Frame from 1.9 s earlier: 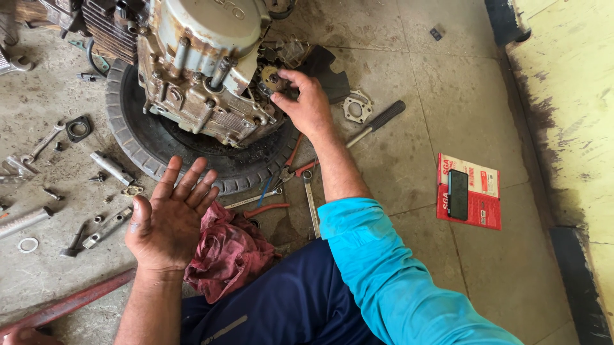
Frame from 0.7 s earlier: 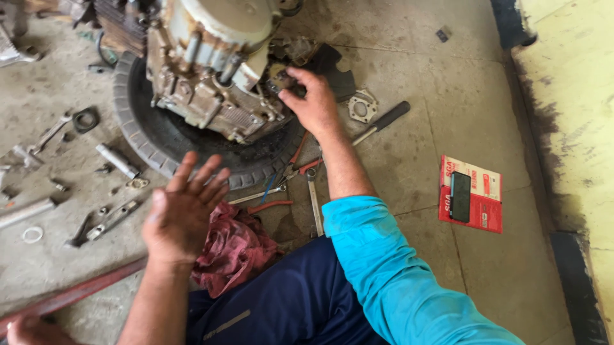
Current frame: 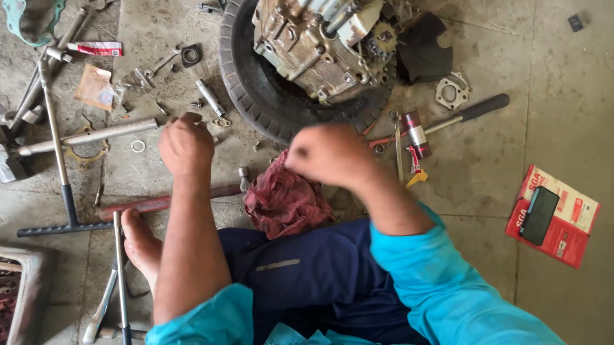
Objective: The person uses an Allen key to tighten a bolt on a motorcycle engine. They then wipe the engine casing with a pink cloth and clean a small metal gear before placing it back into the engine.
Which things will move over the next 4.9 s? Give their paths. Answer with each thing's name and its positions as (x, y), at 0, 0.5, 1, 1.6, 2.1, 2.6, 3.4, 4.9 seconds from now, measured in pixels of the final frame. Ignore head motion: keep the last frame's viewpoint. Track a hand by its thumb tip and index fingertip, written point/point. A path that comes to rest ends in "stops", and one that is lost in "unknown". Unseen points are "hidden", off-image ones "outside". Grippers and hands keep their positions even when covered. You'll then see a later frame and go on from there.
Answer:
pink cloth: (285, 199) (262, 192) (260, 203) (304, 163) (298, 162) (293, 160) (301, 164) (298, 170)
small metal sprocket lock plate: (222, 122) (222, 122) (240, 115) (261, 107) hidden hidden hidden (275, 103)
left hand: (202, 122)/(204, 122) (205, 127)/(204, 111) (207, 125)/(199, 123) (251, 119)/(247, 119) (287, 117)/(287, 117) (283, 120)/(284, 118) (297, 150)/(286, 122) (269, 132)/(250, 113)
right hand: (295, 158)/(299, 155) (271, 190)/(276, 185) (254, 183)/(258, 179) (319, 103)/(316, 100) (319, 111)/(306, 108) (292, 124)/(290, 110) (293, 116)/(290, 107) (283, 110)/(278, 119)

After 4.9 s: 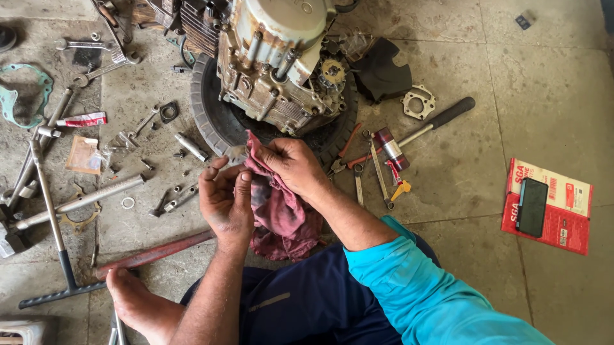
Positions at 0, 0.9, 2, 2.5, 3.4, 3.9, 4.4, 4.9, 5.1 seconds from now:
left hand: (247, 175)/(225, 162) (244, 167)/(243, 161) (251, 165)/(255, 165) (253, 162)/(259, 162) (279, 157)/(284, 158) (272, 158)/(276, 157) (263, 156)/(269, 154) (278, 162)/(275, 166) (276, 162)/(277, 162)
right hand: (256, 151)/(254, 159) (255, 166)/(254, 159) (266, 168)/(273, 158) (261, 159)/(276, 153) (275, 137)/(284, 135) (274, 134)/(279, 143) (270, 147)/(267, 147) (265, 154)/(272, 154) (270, 136)/(270, 148)

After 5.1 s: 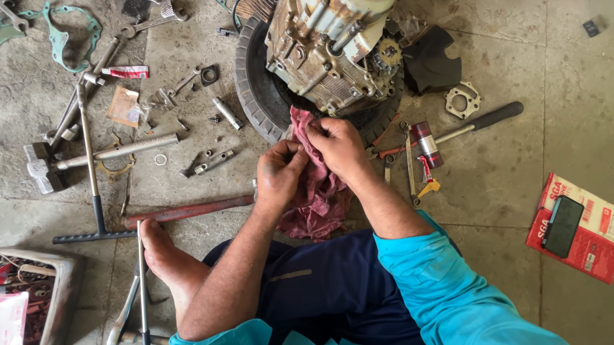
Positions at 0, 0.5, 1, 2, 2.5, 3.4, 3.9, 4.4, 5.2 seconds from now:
pink cloth: (316, 190) (309, 185) (306, 190) (331, 187) stops
small metal sprocket lock plate: hidden hidden (277, 126) (354, 79) (394, 55) (398, 46) (398, 44) (395, 41) (391, 43)
left hand: (307, 152)/(308, 153) (289, 143)/(293, 144) (276, 143)/(280, 144) (311, 163)/(307, 156) (329, 170)/(323, 163) stops
right hand: (307, 125)/(304, 137) (301, 138)/(298, 138) (297, 147)/(304, 136) (336, 112)/(331, 102) (405, 61)/(409, 51) (402, 45)/(404, 42) (398, 55)/(401, 42) (395, 52)/(399, 46) (393, 59)/(396, 51)

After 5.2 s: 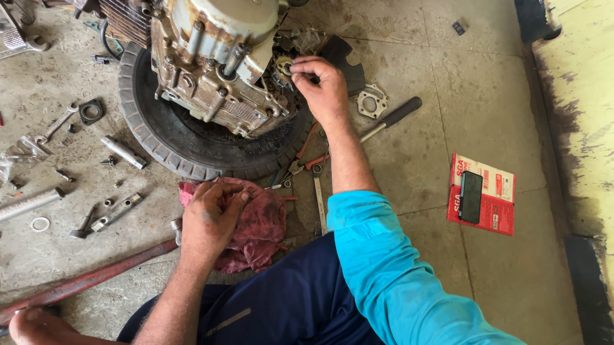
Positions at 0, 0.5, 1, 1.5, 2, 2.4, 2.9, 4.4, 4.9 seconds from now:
pink cloth: (252, 225) (252, 225) (252, 225) (252, 225) (252, 225) (252, 225) (227, 254) (235, 284) (242, 306)
small metal sprocket lock plate: (285, 66) (284, 69) (283, 70) (283, 71) (287, 93) stops
left hand: (247, 197)/(238, 189) (246, 199)/(237, 191) (245, 199)/(235, 192) (244, 200)/(235, 193) (257, 220)/(244, 211) (228, 202)/(214, 195) (186, 217)/(180, 216) (60, 162)/(58, 165) (78, 210)/(75, 208)
right hand: (291, 78)/(292, 70) (291, 76)/(297, 55) (293, 72)/(297, 57) (294, 73)/(296, 56) (309, 67)/(318, 45) (254, 117)/(250, 112) (212, 204)/(209, 190) (246, 264)/(231, 259) (234, 278)/(231, 271)

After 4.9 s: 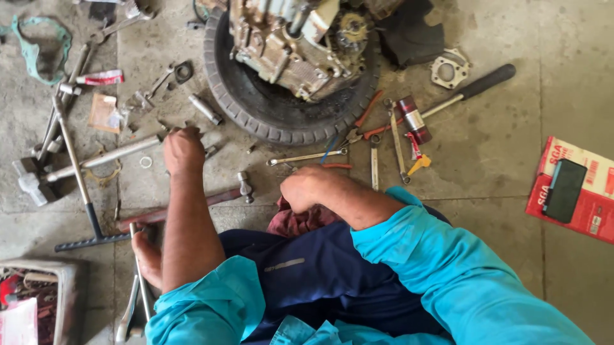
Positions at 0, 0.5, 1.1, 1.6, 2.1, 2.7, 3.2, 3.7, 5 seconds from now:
pink cloth: (297, 218) (384, 176) stops
small dark bolt: hidden hidden (304, 133) (448, 8) (442, 11) (431, 13) (434, 12) (437, 10) (431, 10)
left hand: (200, 133)/(198, 132) (207, 143)/(200, 143) (290, 132)/(297, 132) (366, 159)/(364, 156) (368, 155)/(366, 152) (370, 153)/(367, 151) (371, 152)/(368, 149) stops
right hand: (301, 208)/(300, 203) (263, 177)/(264, 174) (303, 130)/(299, 123) (442, 14)/(444, 0) (439, 15)/(438, 4) (429, 16)/(436, 8) (429, 5)/(440, 22) (433, 17)/(435, 7) (430, 13)/(438, 10)

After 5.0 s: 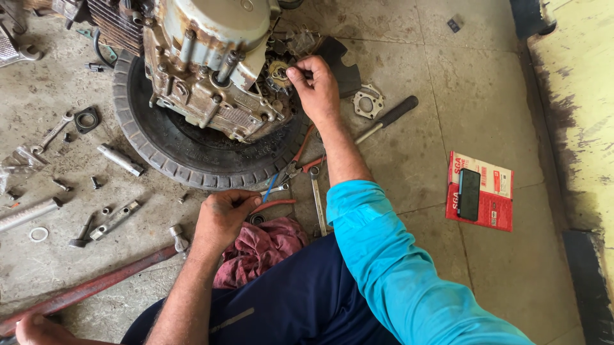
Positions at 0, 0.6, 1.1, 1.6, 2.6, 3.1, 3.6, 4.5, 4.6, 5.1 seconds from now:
small steel bolt: hidden hidden hidden hidden (210, 173) (276, 66) (271, 67) stops
left hand: (259, 200)/(256, 196) (258, 199)/(256, 195) (239, 187)/(237, 180) (219, 181)/(216, 164) (209, 180)/(198, 180) (240, 187)/(231, 176) stops
right hand: (288, 70)/(295, 67) (289, 68)/(291, 61) (287, 71)/(286, 61) (286, 71)/(287, 65) (216, 178)/(210, 167) (277, 72)/(276, 60) (275, 67)/(273, 58) (265, 65)/(271, 57) stops

